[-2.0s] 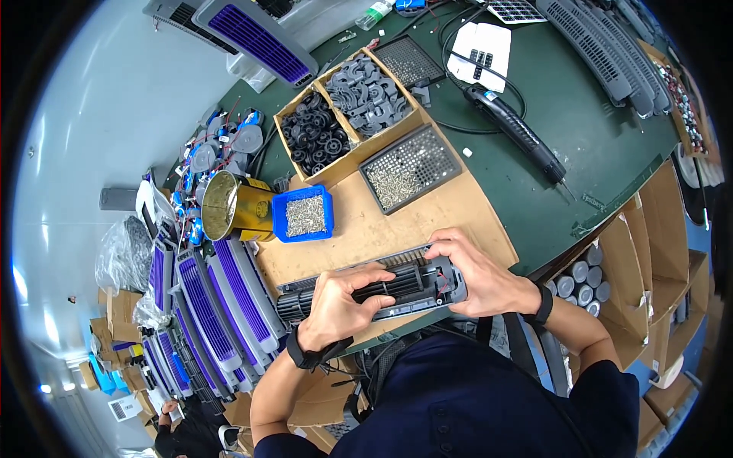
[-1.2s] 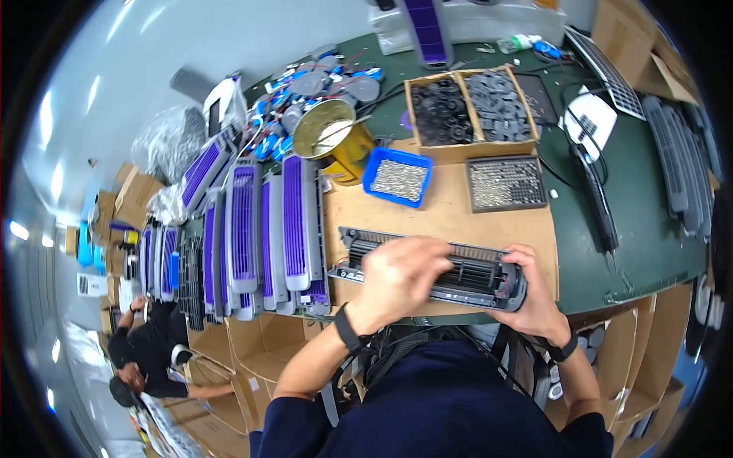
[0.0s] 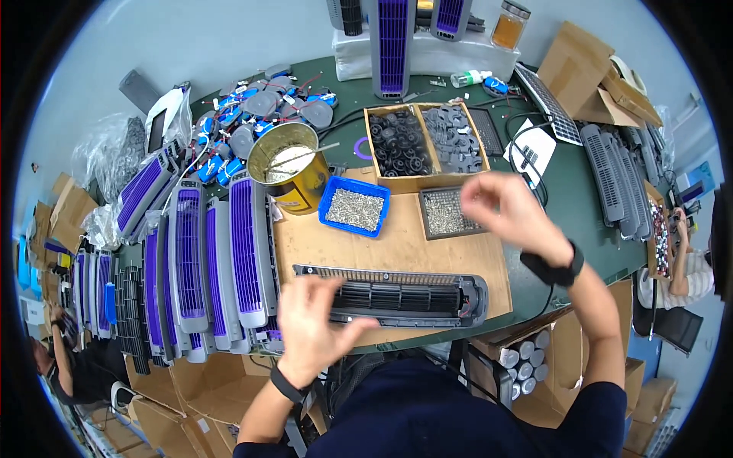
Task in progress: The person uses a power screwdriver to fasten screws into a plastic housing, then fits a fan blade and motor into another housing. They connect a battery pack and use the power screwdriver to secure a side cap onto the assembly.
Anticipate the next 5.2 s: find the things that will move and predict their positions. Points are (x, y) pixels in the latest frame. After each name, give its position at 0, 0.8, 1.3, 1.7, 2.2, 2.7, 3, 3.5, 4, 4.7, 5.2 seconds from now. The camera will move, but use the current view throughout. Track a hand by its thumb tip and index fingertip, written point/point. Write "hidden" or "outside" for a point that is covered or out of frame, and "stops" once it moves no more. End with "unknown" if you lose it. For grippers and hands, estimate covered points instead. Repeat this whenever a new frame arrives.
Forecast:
gray plastic fan housing: (392, 299) (392, 299) (383, 297) (391, 297) (396, 297) (397, 298) (397, 299) (397, 299) (398, 299) (401, 297) (412, 299)
small black round bushing: hidden hidden (311, 288) (329, 291) (332, 295) (333, 294) (338, 295) (340, 297) (343, 293) (346, 287) hidden
left hand: (369, 315)/(340, 283) (357, 300)/(350, 273) (308, 294)/(311, 277) (326, 300)/(325, 283) (332, 304)/(330, 290) (334, 303)/(331, 288) (337, 303)/(336, 291) (339, 303)/(337, 290) (341, 299)/(339, 288) (342, 293)/(340, 289) (328, 281)/(328, 287)
right hand: (466, 210)/(466, 207) (364, 297)/(356, 288) (399, 306)/(410, 279) (407, 311)/(411, 282) (412, 310)/(415, 281) (413, 310)/(416, 281) (413, 310)/(418, 281) (414, 311)/(419, 282) (415, 310)/(421, 283) (414, 310)/(419, 282) (455, 144)/(454, 133)

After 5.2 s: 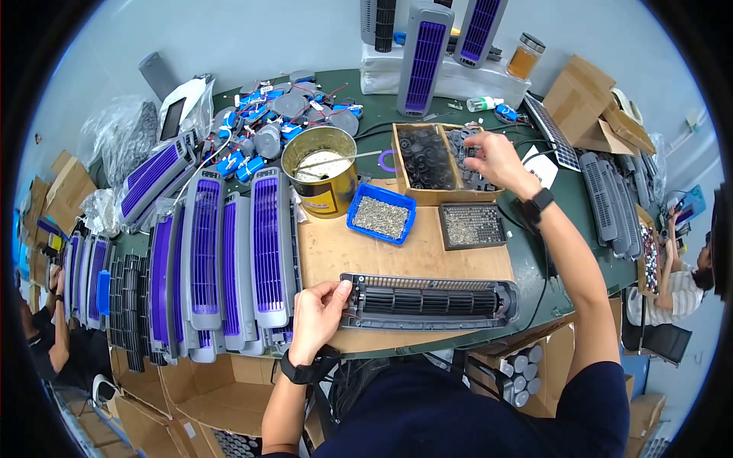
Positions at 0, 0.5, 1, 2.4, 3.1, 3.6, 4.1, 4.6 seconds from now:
gray plastic fan housing: (428, 303) (424, 301) (415, 313) (415, 307) stops
small gray plastic bracket: hidden (460, 137) (374, 294) (359, 299) stops
small silver screw: hidden hidden hidden hidden hidden hidden (343, 241) (349, 290)
left hand: (347, 285)/(344, 292) (348, 277)/(348, 272) (358, 287)/(366, 277) (358, 297)/(360, 288) (369, 218)/(365, 217) (376, 214)/(372, 211) (338, 247)/(337, 243) (346, 297)/(347, 290)
right hand: (468, 164)/(467, 154) (466, 148)/(461, 131) (397, 287)/(378, 271) (423, 330)/(390, 268) (394, 214)/(395, 210) (395, 216)/(397, 214) (368, 283)/(366, 279) (372, 282)/(367, 280)

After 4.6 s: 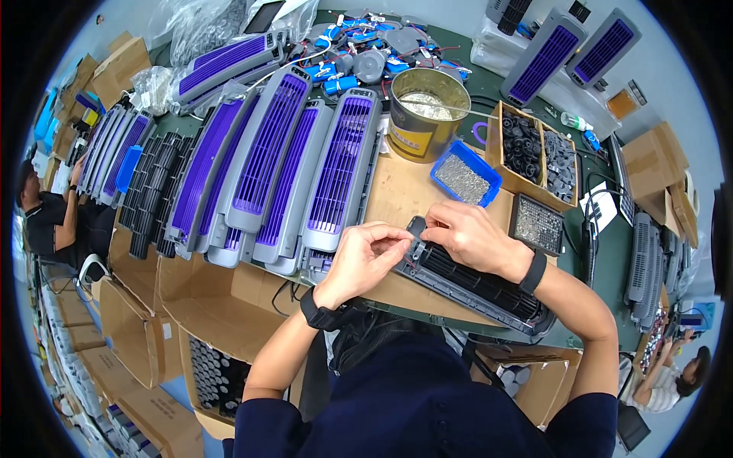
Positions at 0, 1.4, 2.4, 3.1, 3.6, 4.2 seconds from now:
gray plastic fan housing: (474, 286) (491, 279) (475, 281) stops
black power screwdriver: (589, 259) (587, 251) (507, 196) (498, 190) (502, 195) (519, 207)
left hand: (406, 245)/(409, 238) (414, 260)/(425, 227) (441, 258)/(430, 221) (441, 257)/(432, 221) unknown
right hand: (438, 240)/(433, 236) (575, 263)/(594, 250) (602, 249)/(523, 172) (594, 247)/(516, 176) (596, 249)/(522, 174) (616, 262)/(547, 181)

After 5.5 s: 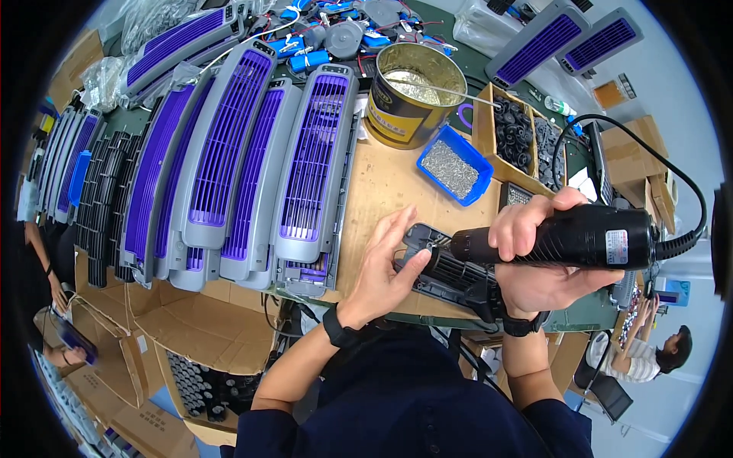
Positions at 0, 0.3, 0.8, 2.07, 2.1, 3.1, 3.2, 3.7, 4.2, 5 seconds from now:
gray plastic fan housing: (470, 278) (469, 277) (465, 280) (452, 276) (449, 275) (478, 275) (478, 275) (478, 275) (475, 275) (499, 282)
black power screwdriver: (558, 239) (538, 226) (521, 216) (520, 284) (516, 286) (577, 251) (563, 255) (567, 267) stops
gray end cap with blue battery pack: hidden hidden hidden hidden hidden hidden hidden hidden (343, 49) (467, 301)
left hand: (427, 255)/(423, 217) (427, 257)/(416, 214) (429, 262)/(419, 219) (443, 303)/(438, 254) (442, 303)/(438, 253) (391, 304)/(391, 256) (378, 343)/(339, 260) (346, 14)/outside (339, 54)/(350, 32) (459, 306)/(470, 230)
right hand: (625, 283)/(557, 193) (608, 276)/(530, 185) (590, 256)/(493, 190) (566, 323)/(498, 245) (554, 325)/(492, 250) (573, 264)/(588, 242) (560, 269)/(574, 245) (552, 277)/(565, 256) (536, 273)/(543, 262) (473, 332)/(492, 290)

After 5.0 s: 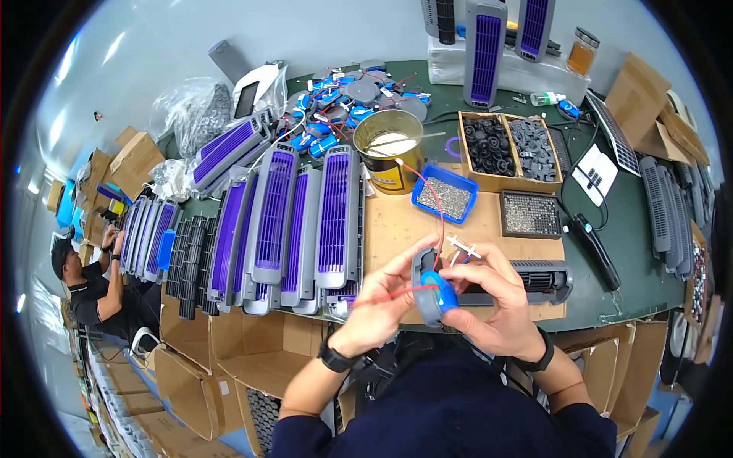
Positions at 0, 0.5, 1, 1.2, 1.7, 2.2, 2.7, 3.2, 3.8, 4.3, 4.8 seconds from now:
gray end cap with blue battery pack: (433, 291) (430, 297) (432, 270) (431, 267) (438, 276) (426, 264) (446, 273) (448, 287) (454, 279) (448, 273) (454, 285)
left hand: (430, 297)/(431, 238) (423, 271)/(456, 270) (444, 287)/(437, 244) (446, 292)/(443, 245) (453, 299)/(447, 241) (437, 288)/(423, 236) (456, 299)/(445, 252) (454, 308)/(453, 269) (456, 289)/(454, 255) (454, 284)/(447, 253) (460, 301)/(454, 259)
right hand: (442, 316)/(444, 276) (472, 295)/(474, 269) (471, 295)/(475, 276) (470, 295)/(470, 273) (464, 295)/(451, 278) (458, 307)/(445, 302) (459, 304)/(467, 289) (470, 291)/(467, 281) (472, 314)/(467, 289) (467, 311)/(460, 304) (475, 302)/(469, 295)

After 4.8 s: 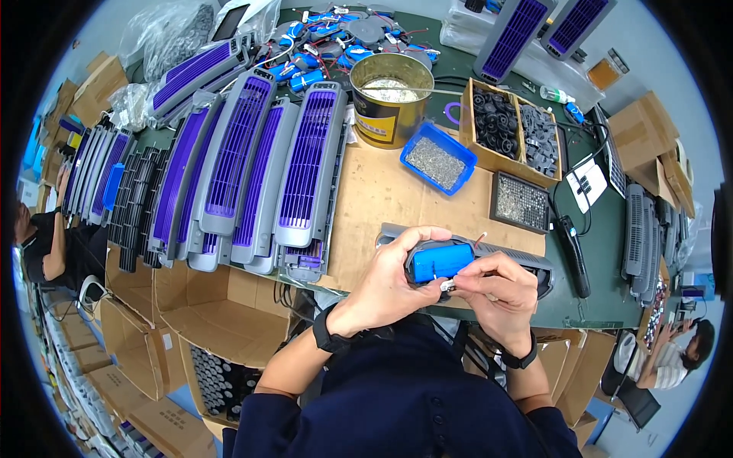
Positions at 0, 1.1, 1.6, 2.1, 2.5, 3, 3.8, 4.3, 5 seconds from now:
gray plastic fan housing: (479, 255) (479, 255) (457, 269) (437, 257) (449, 270) (450, 281) (448, 293) stops
black cylindrical fan blade: hidden (437, 265) (472, 267) (436, 247) (453, 263) (450, 276) hidden hidden hidden
gray end cap with blue battery pack: (441, 262) (365, 230) (276, 257) (342, 235) (370, 230) (380, 230) (391, 249) stops
left hand: (444, 281)/(446, 233) (377, 253)/(358, 186) (296, 262)/(258, 228) (361, 249)/(336, 215) (386, 238)/(354, 213) (383, 245)/(363, 216) (400, 278)/(402, 218) (410, 308)/(401, 215) (410, 309)/(403, 218)
right hand: (460, 285)/(458, 278) (431, 249)/(432, 265) (385, 257)/(393, 242) (435, 276)/(440, 243) (433, 289)/(423, 233) (413, 237)/(445, 235) (418, 298)/(409, 250) (419, 299)/(408, 255) (417, 300)/(410, 255)

